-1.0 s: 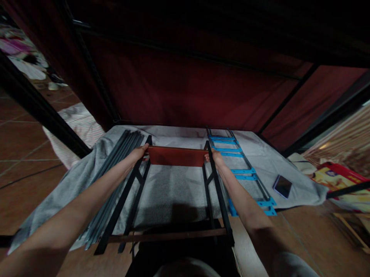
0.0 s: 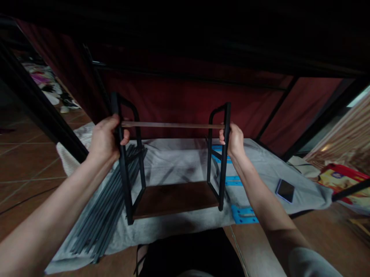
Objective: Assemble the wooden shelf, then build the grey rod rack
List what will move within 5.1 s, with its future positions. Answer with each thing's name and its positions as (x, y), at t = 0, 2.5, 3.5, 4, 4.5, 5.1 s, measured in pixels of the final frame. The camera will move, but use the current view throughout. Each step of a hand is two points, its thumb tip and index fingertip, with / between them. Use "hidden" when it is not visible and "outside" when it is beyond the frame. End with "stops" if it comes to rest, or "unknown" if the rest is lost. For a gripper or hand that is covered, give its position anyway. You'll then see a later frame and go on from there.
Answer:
two-tier wooden shelf with black metal frame: (176, 165) (172, 173) (171, 171) (172, 171) (171, 173) (171, 174)
left hand: (119, 116)/(123, 121) (113, 175)/(109, 162) (110, 170)/(110, 162) (112, 171)/(113, 162) (88, 178)/(101, 166) (83, 181)/(105, 166)
right hand: (230, 122)/(223, 125) (233, 160)/(227, 162) (232, 158)/(232, 167) (233, 157)/(234, 165) (237, 161)/(231, 162) (244, 160)/(239, 166)

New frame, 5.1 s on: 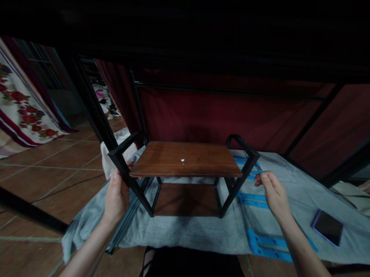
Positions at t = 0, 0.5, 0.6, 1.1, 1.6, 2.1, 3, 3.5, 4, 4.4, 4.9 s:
left hand: (115, 173)/(131, 164) (112, 172)/(127, 165) (114, 172)/(126, 168) (124, 182)/(130, 178) (124, 213)/(129, 220) (192, 248)/(197, 235) outside/(207, 270) (181, 264)/(188, 253) (191, 276)/(201, 272) outside/(202, 269) outside
right hand: (263, 176)/(257, 181) (267, 183)/(262, 183) (268, 185)/(263, 190) (247, 211)/(243, 216) (216, 238)/(213, 245) (195, 241)/(192, 240) unknown

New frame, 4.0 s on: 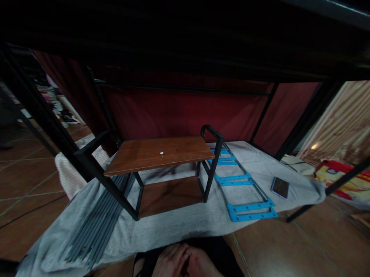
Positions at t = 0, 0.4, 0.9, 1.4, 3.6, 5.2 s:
left hand: (182, 260)/(192, 252) (179, 270)/(193, 251) (186, 268)/(195, 256) (184, 266)/(190, 255) (95, 156)/(97, 151) (122, 143)/(119, 146)
right hand: (184, 253)/(183, 255) (186, 255)/(184, 255) (183, 256)/(186, 260) (181, 251)/(180, 251) (218, 141)/(217, 142) (202, 134)/(206, 140)

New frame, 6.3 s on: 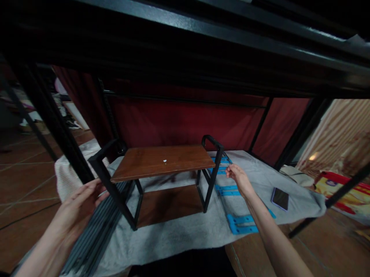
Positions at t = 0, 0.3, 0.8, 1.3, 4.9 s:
left hand: (101, 187)/(101, 181) (104, 197)/(107, 193) (123, 224)/(123, 222) (132, 228)/(132, 234) (100, 180)/(103, 179)
right hand: (229, 165)/(228, 171) (228, 174)/(227, 173) (225, 192)/(225, 190) (215, 206)/(215, 204) (222, 163)/(218, 163)

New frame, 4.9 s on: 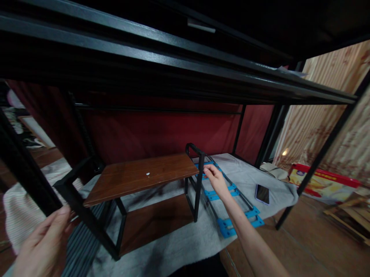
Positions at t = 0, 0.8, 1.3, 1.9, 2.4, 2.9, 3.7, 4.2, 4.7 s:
left hand: (71, 207)/(75, 205) (77, 210)/(75, 207) (72, 214)/(76, 207) (74, 210)/(74, 206) (74, 211)/(69, 207) (73, 209)/(74, 204) (59, 218)/(60, 217) (43, 218)/(50, 213) (25, 215)/(36, 221)
right hand: (205, 169)/(202, 169) (205, 170)/(202, 171) (205, 172)/(203, 172) (205, 170)/(203, 172) (205, 170)/(203, 174) (205, 169)/(203, 173) (217, 178)/(217, 181) (227, 176)/(227, 178) (228, 175)/(228, 175)

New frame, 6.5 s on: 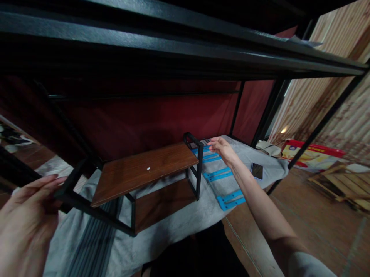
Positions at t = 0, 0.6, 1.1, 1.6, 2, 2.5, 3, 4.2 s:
left hand: (64, 186)/(56, 177) (70, 175)/(81, 172) (75, 177)/(84, 176) (73, 171)/(87, 173) (77, 170)/(89, 172) (72, 178)/(80, 178) (72, 182)/(81, 178) unknown
right hand: (211, 143)/(212, 142) (205, 143)/(203, 142) (204, 142)/(202, 143) (204, 146)/(203, 144) (203, 147)/(203, 147) (199, 144)/(197, 145) (199, 143)/(197, 145) (202, 143)/(199, 143)

